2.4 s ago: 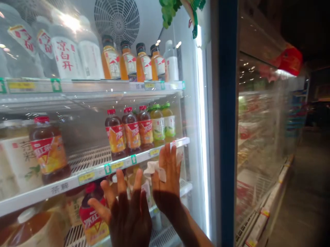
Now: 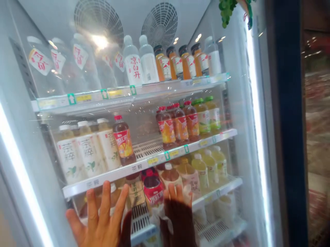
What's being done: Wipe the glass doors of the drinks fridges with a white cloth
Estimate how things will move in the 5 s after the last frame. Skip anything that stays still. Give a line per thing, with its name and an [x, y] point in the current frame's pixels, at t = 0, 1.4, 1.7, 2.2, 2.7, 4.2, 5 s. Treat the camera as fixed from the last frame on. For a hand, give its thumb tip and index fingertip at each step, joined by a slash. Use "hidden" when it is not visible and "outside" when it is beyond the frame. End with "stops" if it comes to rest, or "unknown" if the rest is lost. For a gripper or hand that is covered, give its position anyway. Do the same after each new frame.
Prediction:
white cloth: [166, 213] [236, 158] [251, 158] [262, 151] [270, 183] [145, 209] [150, 214]
left hand: [120, 206]/[125, 188] [223, 178]/[223, 157] [242, 176]/[244, 158] [237, 174]/[242, 156] [235, 174]/[241, 156] [126, 218]/[123, 199] [126, 219]/[121, 200]
right hand: [163, 188]/[167, 173] [228, 166]/[239, 147] [240, 165]/[253, 149] [254, 158]/[268, 141] [260, 173]/[270, 156] [141, 208]/[137, 188] [148, 213]/[148, 196]

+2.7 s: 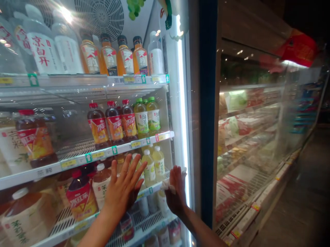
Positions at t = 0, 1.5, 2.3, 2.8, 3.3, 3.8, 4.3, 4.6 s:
white cloth: [170, 185] [4, 227] [20, 229] outside [32, 216] [4, 188] [29, 198] [49, 168]
left hand: [142, 179]/[146, 163] outside outside outside outside outside outside outside
right hand: [169, 176]/[175, 162] [13, 223]/outside [30, 226]/[12, 212] [42, 237]/[24, 225] [40, 214]/[26, 199] [14, 199]/outside [37, 200]/[22, 182] [51, 183]/[39, 163]

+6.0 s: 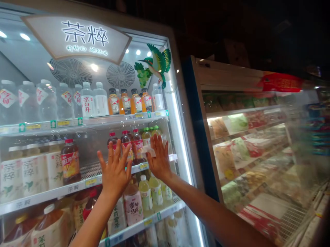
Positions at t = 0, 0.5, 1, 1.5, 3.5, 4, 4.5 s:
white cloth: [152, 150] [147, 129] [107, 153] [84, 134] outside [87, 227] hidden
left hand: [130, 161]/[130, 145] [130, 162]/[130, 146] [97, 154]/[97, 137] [59, 149]/[55, 131] outside/[28, 233] outside/[35, 235] [101, 222]/[96, 206]
right hand: [148, 151]/[153, 136] [144, 138]/[148, 122] [107, 151]/[101, 132] [82, 141]/[76, 122] outside/[54, 231] [80, 238]/[83, 216] unknown

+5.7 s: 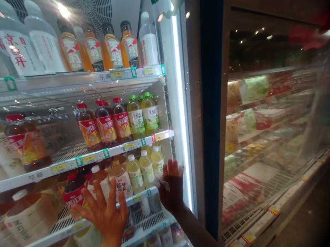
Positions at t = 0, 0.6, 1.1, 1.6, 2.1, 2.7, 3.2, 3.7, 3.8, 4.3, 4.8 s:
white cloth: [165, 182] [176, 152] [180, 187] [180, 173] [171, 168] [101, 189] [35, 198] outside [6, 219] [12, 246] outside
left hand: [120, 192]/[113, 180] [157, 164]/[160, 149] [157, 164]/[159, 149] [158, 164]/[160, 149] [158, 170]/[159, 155] [77, 199]/[70, 180] outside outside outside outside outside
right hand: [162, 175]/[165, 160] [171, 159]/[180, 143] [175, 178]/[179, 164] [176, 178]/[180, 163] [166, 173]/[174, 160] [100, 189]/[92, 174] [43, 205]/[30, 184] [14, 212]/outside [20, 220]/outside [32, 232]/[5, 223] [43, 245]/[11, 241]

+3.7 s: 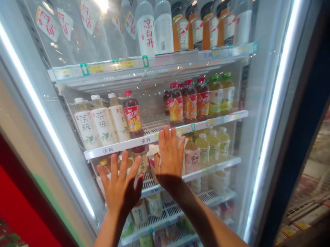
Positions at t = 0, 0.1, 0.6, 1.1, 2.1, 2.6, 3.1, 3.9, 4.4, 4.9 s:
white cloth: [159, 151] [160, 160] [161, 182] [165, 201] [199, 117] [205, 128] [200, 131] [228, 117] [200, 135] [191, 141]
left hand: [142, 173]/[140, 158] [142, 173]/[140, 158] [141, 172]/[139, 158] [141, 173]/[139, 159] [171, 139]/[172, 117] [171, 139]/[177, 118] unknown
right hand: [158, 158]/[163, 139] [160, 165]/[164, 147] [160, 177]/[161, 163] [166, 188]/[156, 179] [193, 129]/[189, 110] [198, 136]/[203, 115] [190, 140]/[187, 122] [219, 126]/[228, 105] [191, 141]/[198, 120] [184, 150]/[193, 129]

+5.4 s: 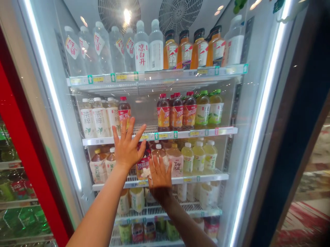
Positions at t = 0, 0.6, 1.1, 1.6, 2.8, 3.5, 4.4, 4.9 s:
white cloth: [153, 171] [166, 153] [160, 116] [140, 102] [104, 127] [117, 163] [207, 156] [224, 168]
left hand: [144, 141]/[145, 125] [143, 141]/[144, 125] [143, 140]/[145, 125] [122, 137]/[121, 119] [96, 146]/[87, 130] [96, 148]/[87, 133] [184, 153]/[186, 136] [199, 165]/[203, 150]
right hand: [149, 172]/[150, 157] [161, 154]/[156, 140] [155, 127]/[153, 108] [137, 113]/[132, 91] [105, 134]/[98, 118] [121, 160]/[119, 146] [199, 151]/[209, 135] [219, 168]/[230, 155]

